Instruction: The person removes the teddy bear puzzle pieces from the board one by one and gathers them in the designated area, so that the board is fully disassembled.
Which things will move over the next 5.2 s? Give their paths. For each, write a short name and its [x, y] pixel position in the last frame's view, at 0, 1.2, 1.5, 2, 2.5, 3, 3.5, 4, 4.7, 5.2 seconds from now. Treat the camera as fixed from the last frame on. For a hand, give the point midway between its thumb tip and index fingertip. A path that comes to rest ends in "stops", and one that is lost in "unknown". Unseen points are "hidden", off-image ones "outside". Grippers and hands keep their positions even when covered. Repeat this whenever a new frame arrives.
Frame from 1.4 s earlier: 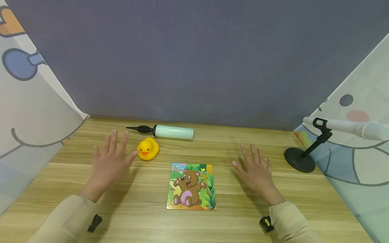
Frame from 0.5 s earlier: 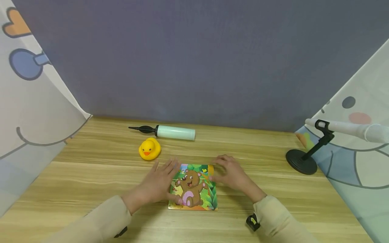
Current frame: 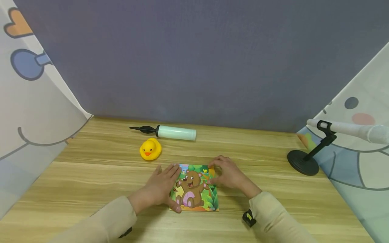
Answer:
puzzle piece with yellow bird: [207, 172] [207, 172] [207, 172] [207, 172] [207, 172] [208, 172] [208, 172] [210, 171] [234, 169] [230, 168]
right hand: [207, 179] [208, 180] [208, 180] [208, 180] [208, 180] [209, 179] [210, 179] [215, 175] [238, 172] [234, 170]

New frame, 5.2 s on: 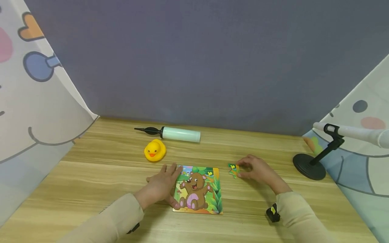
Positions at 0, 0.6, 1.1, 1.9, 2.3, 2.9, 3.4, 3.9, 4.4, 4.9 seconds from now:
puzzle piece with bear paw: [211, 190] [211, 190] [211, 190] [211, 190] [211, 190] [212, 187] [212, 184] [212, 184] [222, 179] [241, 172]
right hand: [238, 173] [238, 173] [232, 175] [214, 194] [213, 195] [215, 195] [215, 190] [215, 190] [225, 183] [244, 175]

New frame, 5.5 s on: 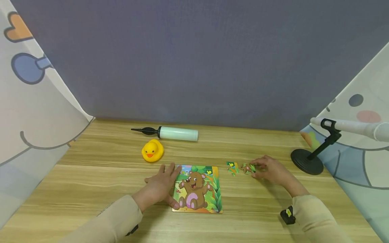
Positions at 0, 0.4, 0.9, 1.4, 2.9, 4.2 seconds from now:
puzzle piece with green leaves: [212, 203] [212, 203] [212, 203] [212, 203] [212, 203] [213, 195]
right hand: [253, 173] [253, 173] [249, 176] [231, 190] [214, 209] [218, 199]

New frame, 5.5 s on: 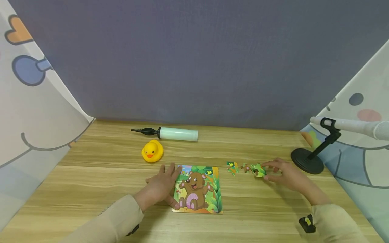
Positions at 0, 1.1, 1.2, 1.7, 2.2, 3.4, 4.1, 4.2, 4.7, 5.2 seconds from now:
right hand: [266, 176] [270, 174] [269, 173] [254, 171] [228, 175] [202, 183] [201, 180] stops

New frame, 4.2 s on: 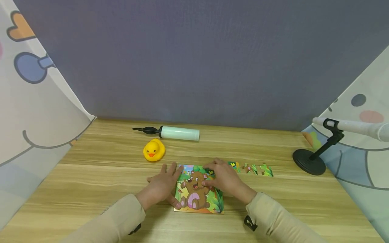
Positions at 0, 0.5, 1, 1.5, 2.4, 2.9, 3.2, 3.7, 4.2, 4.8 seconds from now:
puzzle piece with bear forehead: [199, 174] [199, 174] [199, 174] [200, 174] [200, 173] [201, 175] [201, 176] [202, 175] [203, 176] [214, 178]
right hand: [202, 179] [203, 179] [203, 178] [202, 178] [205, 180] [202, 184] [202, 184] [206, 181] [206, 184] [217, 182]

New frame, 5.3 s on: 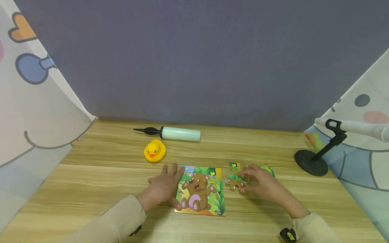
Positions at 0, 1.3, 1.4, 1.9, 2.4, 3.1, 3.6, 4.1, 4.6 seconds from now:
puzzle piece with bear mouth: [199, 190] [199, 190] [199, 190] [199, 190] [199, 190] [203, 189] [203, 189] [214, 186] [240, 185]
right hand: [239, 188] [241, 189] [239, 187] [215, 189] [204, 193] [203, 194] [204, 192] [219, 190] [243, 187]

